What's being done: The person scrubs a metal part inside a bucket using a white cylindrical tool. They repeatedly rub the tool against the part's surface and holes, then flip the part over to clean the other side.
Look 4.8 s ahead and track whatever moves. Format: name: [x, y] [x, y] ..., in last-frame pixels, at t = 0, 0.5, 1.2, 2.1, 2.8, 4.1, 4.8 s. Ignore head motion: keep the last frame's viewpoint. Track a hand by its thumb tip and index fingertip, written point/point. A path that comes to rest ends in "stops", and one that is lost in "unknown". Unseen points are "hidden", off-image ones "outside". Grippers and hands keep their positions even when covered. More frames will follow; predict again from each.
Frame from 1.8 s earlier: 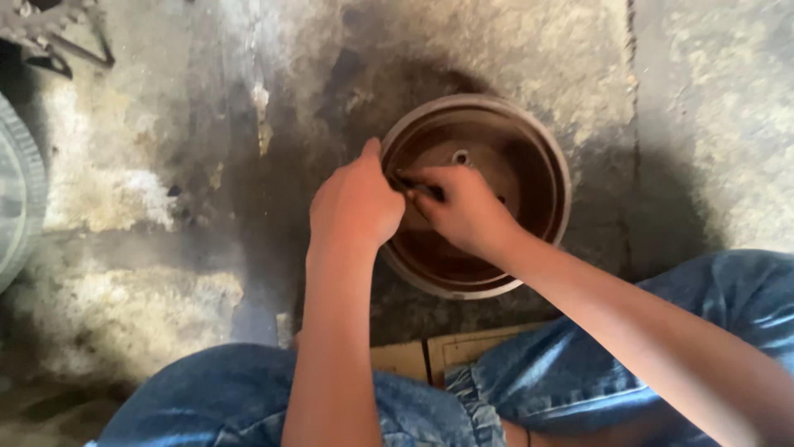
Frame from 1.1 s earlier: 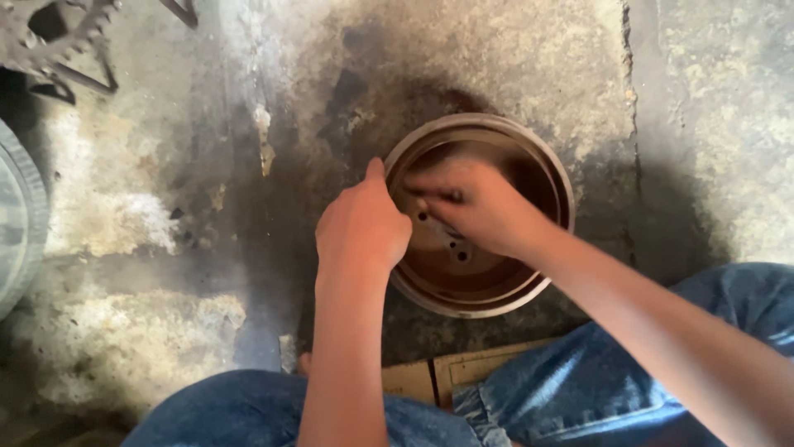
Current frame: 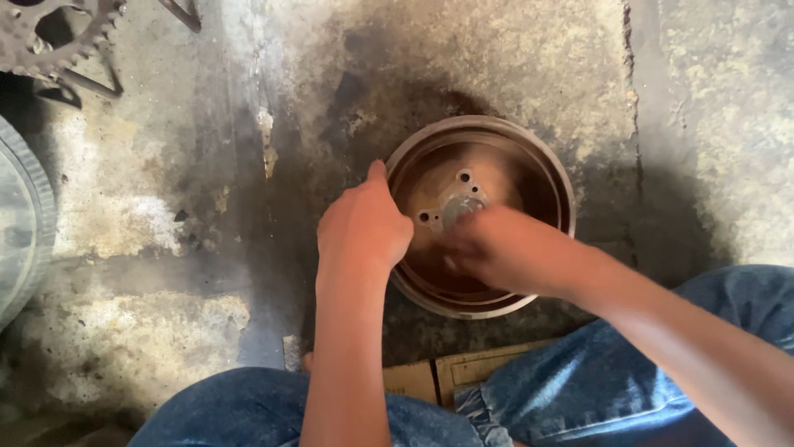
dark folded sandpaper strip: [442, 242] [425, 199] [466, 262] [444, 190] [423, 223] [427, 246] [423, 261]
right hand: [457, 259]/[447, 256] [429, 215]/[415, 198] [454, 276]/[438, 269] [419, 209]/[411, 193] [419, 235]/[408, 218] [422, 250]/[411, 237] [427, 266]/[411, 256]

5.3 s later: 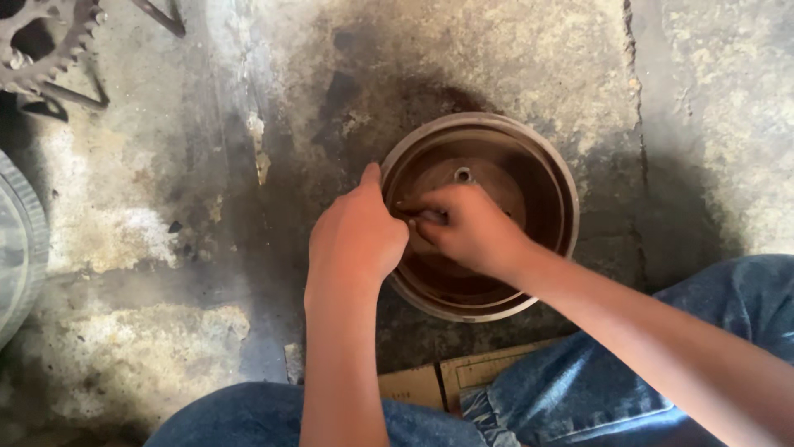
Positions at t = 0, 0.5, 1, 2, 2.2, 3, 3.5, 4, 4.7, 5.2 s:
rusty round brake drum: [478, 217] [474, 220] [476, 210] [476, 205] [473, 216] [480, 205] [479, 218] [474, 213] [490, 149] [495, 191]
dark folded sandpaper strip: [423, 215] [421, 246] [420, 213] [428, 223] [432, 184] [432, 218] [462, 266] [455, 244] [659, 58] [519, 202]
left hand: [388, 222]/[369, 162] [383, 220]/[367, 168] [383, 215]/[366, 161] [368, 213]/[367, 154] [367, 218]/[366, 155] [375, 213]/[371, 154] [375, 219]/[372, 160] [383, 174]/[368, 130] [288, 4]/outside [410, 176]/[382, 156]
right hand: [421, 231]/[405, 214] [414, 245]/[407, 235] [416, 229]/[402, 213] [420, 241]/[403, 219] [417, 203]/[406, 186] [420, 246]/[404, 225] [450, 285]/[436, 274] [444, 268]/[429, 253] [661, 44]/[623, 32] [533, 212]/[504, 180]

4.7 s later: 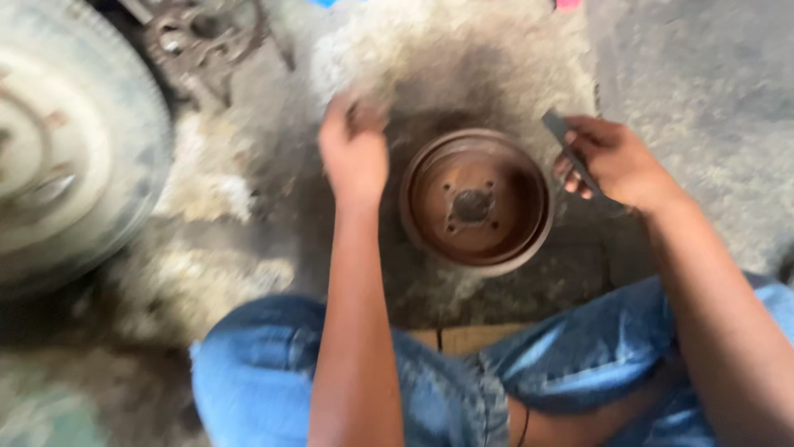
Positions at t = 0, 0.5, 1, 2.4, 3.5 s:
rusty round brake drum: [476, 201] [480, 237] [464, 248] [468, 240] [468, 234]
dark folded sandpaper strip: [573, 154] [496, 244] [443, 240] [426, 241] [441, 210]
left hand: [371, 104]/[373, 86] [420, 220]/[401, 208] [408, 219]/[400, 190] [409, 204]/[404, 178] [409, 205]/[404, 178]
right hand: [572, 146]/[553, 139] [506, 250]/[487, 228] [443, 249]/[432, 235] [429, 244]/[417, 224] [439, 218]/[439, 203]

